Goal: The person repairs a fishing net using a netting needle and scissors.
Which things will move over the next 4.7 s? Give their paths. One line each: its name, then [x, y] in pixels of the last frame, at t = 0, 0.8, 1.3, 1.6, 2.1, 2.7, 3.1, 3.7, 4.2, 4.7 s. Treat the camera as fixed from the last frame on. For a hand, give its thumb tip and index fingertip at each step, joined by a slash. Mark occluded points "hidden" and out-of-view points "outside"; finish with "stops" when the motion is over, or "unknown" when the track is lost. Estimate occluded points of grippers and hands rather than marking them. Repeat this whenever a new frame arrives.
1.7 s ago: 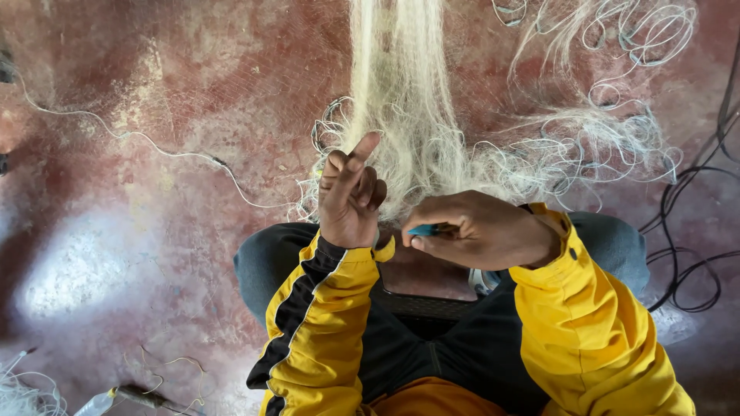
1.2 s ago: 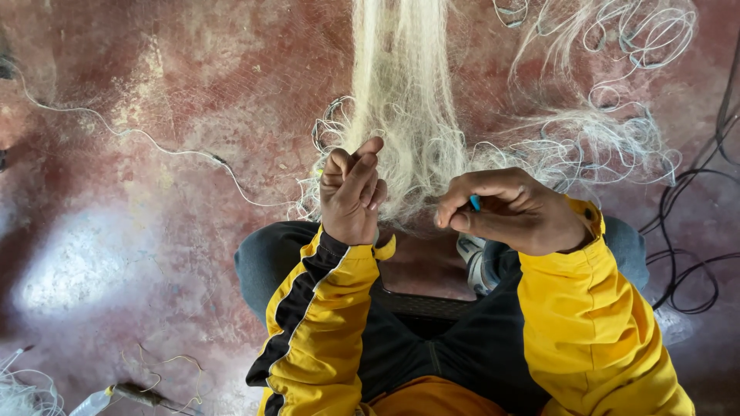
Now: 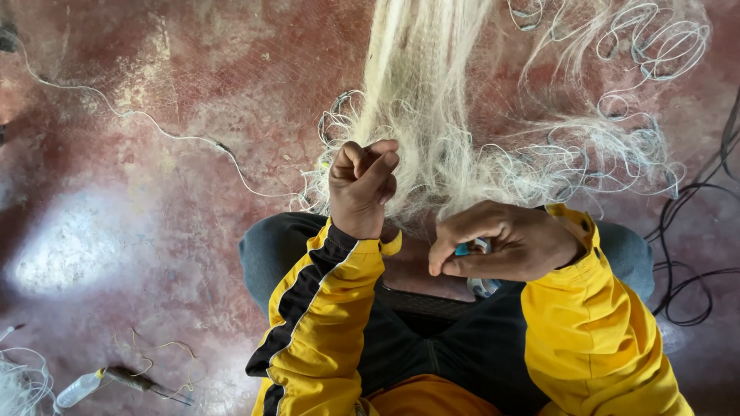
blue netting needle: [466, 248] [463, 226] [444, 245] [425, 225] [427, 143] [423, 141] [425, 145] [452, 140] [433, 150] [434, 149]
white fishing net: [416, 127] [414, 129] [421, 127] [430, 121] [430, 114] [421, 116] [422, 115] [420, 117] [433, 116] [421, 115]
left hand: [391, 158]/[359, 179] [328, 158]/[339, 173] [389, 160]/[395, 133] [376, 143]/[387, 140] [378, 142]/[387, 146] [382, 146]/[387, 153] [390, 148]/[395, 155] [403, 147]/[408, 156] [394, 148]/[399, 156] [396, 150]/[402, 154]
right hand: [443, 266]/[432, 278] [441, 243]/[425, 244] [426, 245]/[399, 246] [429, 227]/[387, 215] [442, 148]/[428, 140] [432, 139]/[422, 132] [433, 142]/[423, 133] [473, 142]/[464, 135] [442, 150]/[435, 142] [437, 150]/[425, 133]

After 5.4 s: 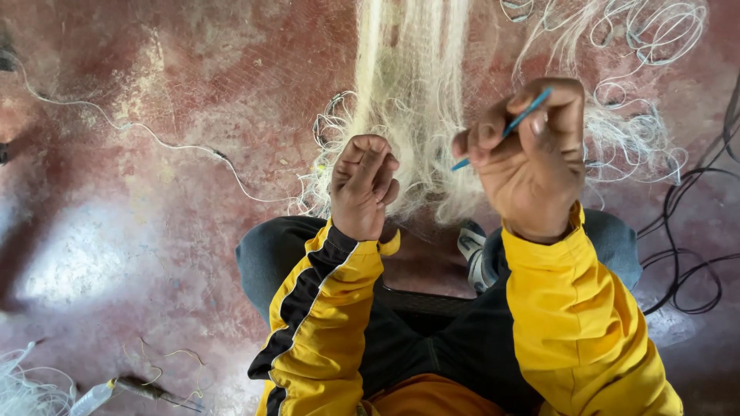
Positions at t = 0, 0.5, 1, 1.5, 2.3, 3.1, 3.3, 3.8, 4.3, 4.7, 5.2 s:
blue netting needle: [502, 129] [442, 164] [492, 135] [482, 151] [450, 194] [447, 210] [448, 194] [445, 195] [461, 189] [483, 170] [443, 154]
white fishing net: [412, 121] [413, 116] [420, 110] [403, 102] [364, 125] [364, 125] [364, 120] [373, 121] [367, 126] stops
left hand: [379, 143]/[382, 152] [364, 140]/[373, 143] [382, 114]/[391, 117] [374, 111]/[389, 114] [349, 109]/[362, 111] [344, 113]/[357, 113] [324, 107]/[337, 96] [318, 143]/[333, 147] [294, 151]/[307, 150] [299, 150]/[320, 143] [331, 155]/[342, 157]
right hand: [526, 118]/[525, 113] [423, 178]/[410, 171] [476, 137]/[463, 129] [461, 167]/[446, 158] [424, 216]/[410, 217] [408, 230]/[389, 226] [415, 211]/[393, 206] [417, 209]/[396, 197] [435, 201]/[412, 192] [453, 178]/[444, 170] [440, 159]/[431, 145]

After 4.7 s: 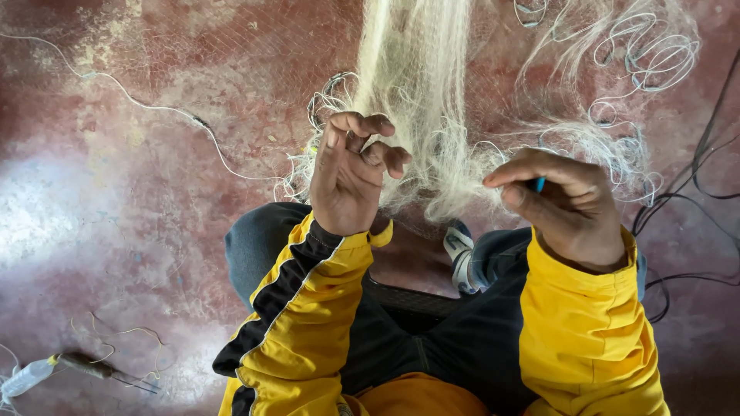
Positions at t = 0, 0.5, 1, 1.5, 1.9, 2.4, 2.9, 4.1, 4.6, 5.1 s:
blue netting needle: [539, 185] [498, 162] [453, 172] [492, 176] [626, 193] [611, 280] [449, 179] [469, 186] [543, 189] [563, 162]
white fishing net: [419, 118] [420, 116] [421, 111] [422, 117] [431, 114] [444, 111] [448, 114] [449, 118] [445, 119] [452, 120]
left hand: [335, 137]/[360, 132] [376, 148]/[387, 151] [402, 163]/[420, 159] [430, 159]/[439, 150] [426, 149]/[437, 153] [433, 169]/[433, 154] [423, 148]/[415, 177] [435, 158]/[429, 188] [419, 151]/[421, 153] [414, 150]/[410, 152]
right hand: [504, 189]/[493, 179] [491, 167]/[488, 151] [457, 178]/[461, 164] [513, 180]/[520, 176] [646, 196]/[627, 187] [630, 287]/[591, 303] [456, 181]/[449, 168] [472, 194]/[457, 168] [565, 205]/[562, 199] [573, 168]/[551, 161]

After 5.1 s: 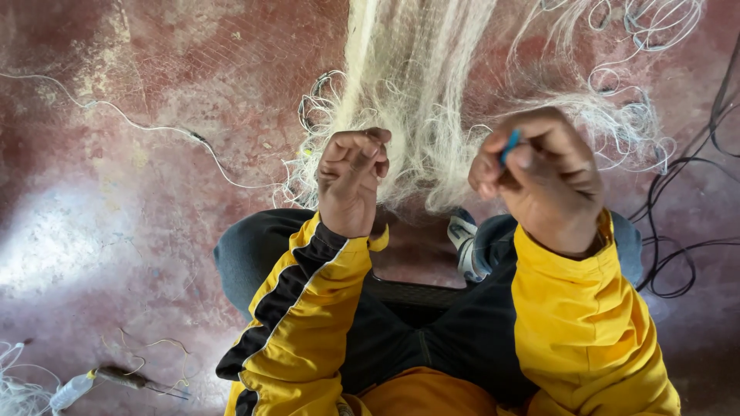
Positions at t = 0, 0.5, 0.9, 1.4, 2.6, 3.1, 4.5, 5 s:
blue netting needle: [509, 148] [442, 173] [455, 194] [461, 216] [492, 254] [489, 250] [499, 209] [544, 161]
left hand: [374, 149]/[369, 151] [388, 157]/[385, 150] [384, 157]/[382, 152] [393, 162]/[383, 157] [407, 167]/[385, 171] [392, 165]/[378, 166] [381, 160]/[355, 164] [389, 171]/[360, 168]
right hand: [520, 154]/[496, 149] [428, 186]/[422, 165] [435, 209]/[422, 204] [444, 232]/[427, 233] [453, 274]/[426, 269] [448, 266]/[424, 263] [464, 227]/[453, 226] [517, 176]/[517, 169]

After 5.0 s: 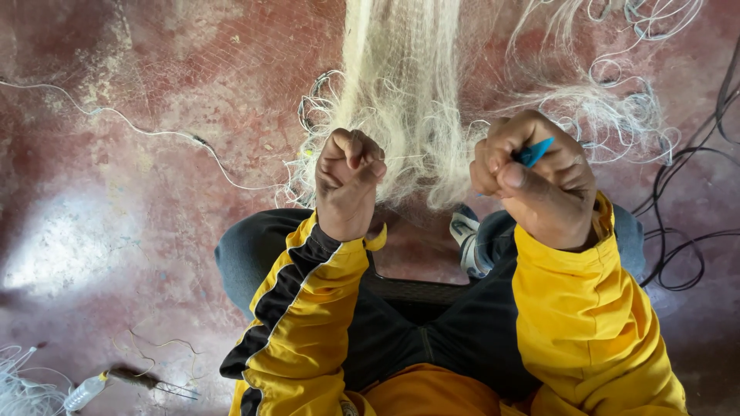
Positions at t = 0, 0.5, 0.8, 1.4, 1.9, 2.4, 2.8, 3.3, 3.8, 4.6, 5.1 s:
blue netting needle: [532, 154] [504, 194] [445, 215] [411, 169] [431, 152] [439, 157] [458, 168] [446, 202] [495, 158] [408, 166] [422, 173]
left hand: [383, 169]/[353, 166] [390, 165]/[370, 172] [391, 156]/[376, 165] [380, 156]/[379, 172] [385, 148]/[394, 169] [366, 138]/[369, 154] [365, 137]/[377, 147] [391, 143]/[385, 158] [350, 144]/[356, 149] [395, 171]/[383, 172] [384, 164]/[388, 177]
right hand: [505, 169]/[506, 163] [518, 195]/[475, 200] [457, 217]/[428, 212] [411, 172]/[413, 163] [450, 156]/[445, 144] [424, 173]/[415, 153] [432, 182]/[421, 182] [416, 216]/[399, 210] [452, 161]/[439, 152] [419, 167]/[417, 162] [422, 171]/[420, 165]

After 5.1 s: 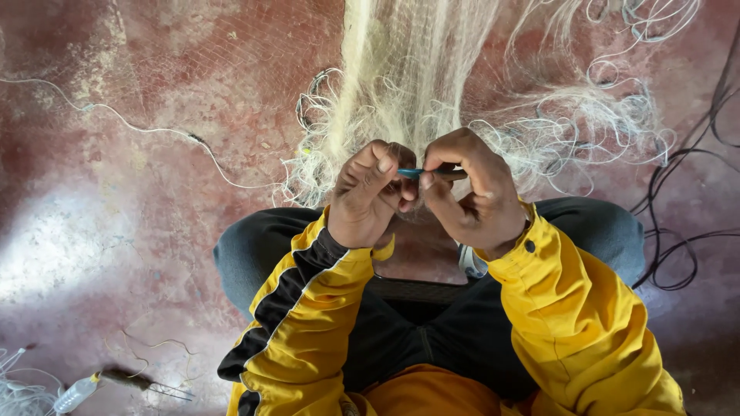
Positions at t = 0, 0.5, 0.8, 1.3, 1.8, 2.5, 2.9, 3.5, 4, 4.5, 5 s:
blue netting needle: [428, 173] [443, 154] [445, 162] [439, 171] [419, 164] [421, 147] [414, 165] [444, 232] [530, 152] [607, 111] [493, 168]
white fishing net: [405, 106] [400, 104] [406, 99] [412, 102] [407, 104] [406, 104] [405, 105] [411, 102] [422, 99] [429, 104] [442, 107]
left hand: [388, 163]/[392, 177] [397, 154]/[395, 161] [420, 178]/[394, 164] [413, 176]/[395, 169] [391, 155]/[404, 165] [353, 151]/[388, 166] [355, 144]/[395, 169] [369, 149]/[385, 159] [381, 153]/[376, 147] [384, 155]/[391, 155] [390, 155]/[398, 160]
right hand: [427, 171]/[425, 165] [449, 145]/[438, 143] [452, 159]/[440, 156] [444, 165]/[433, 163] [427, 166]/[412, 155] [434, 152]/[419, 134] [423, 171]/[419, 156] [439, 228]/[429, 223] [521, 164]/[520, 157] [600, 118]/[585, 112] [484, 191]/[459, 181]

